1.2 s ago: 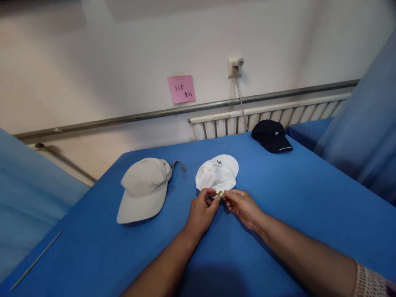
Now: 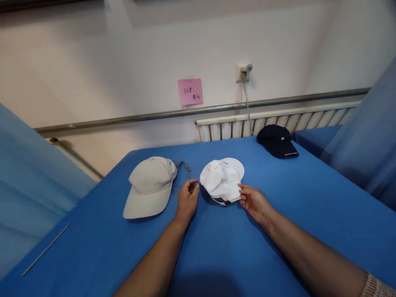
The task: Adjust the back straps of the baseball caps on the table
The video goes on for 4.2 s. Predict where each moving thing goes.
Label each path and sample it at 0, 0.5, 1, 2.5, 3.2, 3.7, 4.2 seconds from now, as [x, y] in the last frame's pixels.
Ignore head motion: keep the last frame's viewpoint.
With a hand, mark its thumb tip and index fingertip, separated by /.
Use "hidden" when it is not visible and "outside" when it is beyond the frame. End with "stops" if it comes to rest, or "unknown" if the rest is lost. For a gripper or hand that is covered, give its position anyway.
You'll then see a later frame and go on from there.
white baseball cap with black logo: [222, 181] [224, 180] [222, 187] [224, 192] [221, 184] [220, 189] [216, 200]
left hand: [200, 185]/[199, 181] [207, 187]/[206, 179] [199, 187]/[204, 186] [204, 189]/[201, 192] [198, 187]/[202, 183] [198, 188]/[197, 186] [189, 184]/[186, 182]
right hand: [239, 191]/[240, 185] [242, 193]/[241, 187] [243, 186]/[243, 186] [237, 196]/[237, 197] [243, 184]/[244, 186] [239, 191]/[239, 191] [236, 200]/[237, 205]

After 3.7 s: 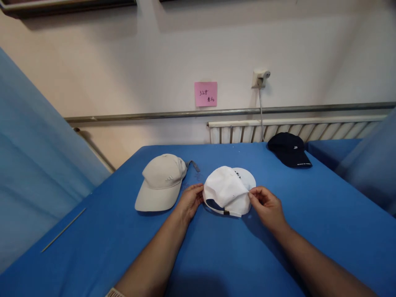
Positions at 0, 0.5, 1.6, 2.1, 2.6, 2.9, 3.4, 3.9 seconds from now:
white baseball cap with black logo: [229, 191] [228, 199] [242, 201] [246, 199] [249, 211] [250, 214] [258, 216] [244, 209]
left hand: [207, 187]/[206, 185] [199, 183]/[196, 180] [216, 195]/[219, 192] [213, 186]/[213, 183] [220, 194]/[222, 192] [223, 197]/[225, 195] [224, 193]/[228, 191] [221, 189]/[225, 187]
right hand: [250, 195]/[249, 195] [247, 203]/[247, 208] [241, 208]/[238, 206] [249, 199]/[249, 201] [239, 203]/[241, 196] [242, 199]/[244, 202] [260, 187]/[258, 189] [259, 193]/[264, 197]

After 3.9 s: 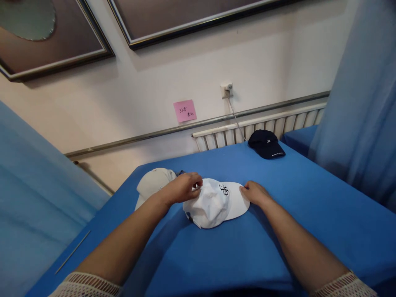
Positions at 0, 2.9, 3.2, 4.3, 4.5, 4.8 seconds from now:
white baseball cap with black logo: [214, 202] [304, 177] stops
beige baseball cap: [154, 183] [154, 183] [154, 183] [154, 183] [154, 183] [154, 193]
left hand: [198, 190]/[203, 188] [218, 213]/[224, 209] [204, 198]/[206, 195] [158, 225]/[157, 221] [158, 223]/[157, 218] [159, 210]/[156, 210]
right hand: [241, 188]/[246, 192] [251, 191]/[254, 183] unknown

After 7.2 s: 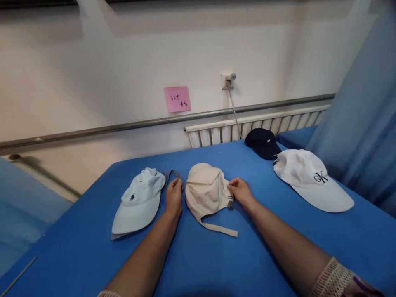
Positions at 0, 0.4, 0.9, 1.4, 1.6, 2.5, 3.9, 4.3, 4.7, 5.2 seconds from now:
beige baseball cap: [207, 190] [210, 189] [206, 191] [202, 192] stops
left hand: [182, 180]/[181, 178] [194, 195]/[191, 186] [192, 203]/[190, 194] [215, 226]/[217, 228] [213, 226]/[216, 221] [212, 238]/[217, 232] [209, 217]/[208, 220] stops
right hand: [228, 186]/[230, 185] [228, 185]/[230, 184] [224, 200]/[226, 198] [219, 206]/[221, 203] [220, 207]/[217, 202] [225, 216]/[217, 215] [219, 216]/[215, 213] stops

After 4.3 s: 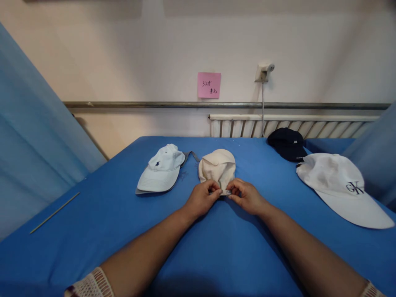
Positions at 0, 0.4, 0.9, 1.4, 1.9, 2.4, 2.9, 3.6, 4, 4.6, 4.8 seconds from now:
left hand: [221, 191]/[220, 194] [222, 191]/[220, 194] [222, 192]/[221, 195] [224, 200]/[225, 194] [222, 194]/[222, 194] [221, 194]/[221, 195] [222, 194]/[224, 196] [223, 197]/[222, 196] [223, 193]/[223, 195] stops

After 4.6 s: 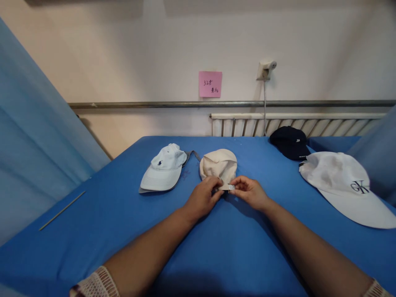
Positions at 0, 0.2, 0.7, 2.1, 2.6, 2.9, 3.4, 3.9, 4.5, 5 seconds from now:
left hand: [222, 193]/[224, 189] [223, 192]/[223, 192] [224, 193]/[225, 195] [226, 197]/[227, 194] [224, 196]/[227, 196] [226, 196]/[226, 194] [221, 195]/[223, 194] [225, 198]/[225, 194] [223, 196]/[223, 197] [209, 179]/[209, 178]
right hand: [230, 192]/[232, 187] [230, 193]/[231, 188] [229, 197]/[229, 191] [231, 196]/[233, 190] [233, 196]/[231, 195] [232, 196]/[230, 194] [231, 195]/[230, 193] [230, 196]/[228, 193] [229, 198]/[228, 195] [232, 193]/[230, 188]

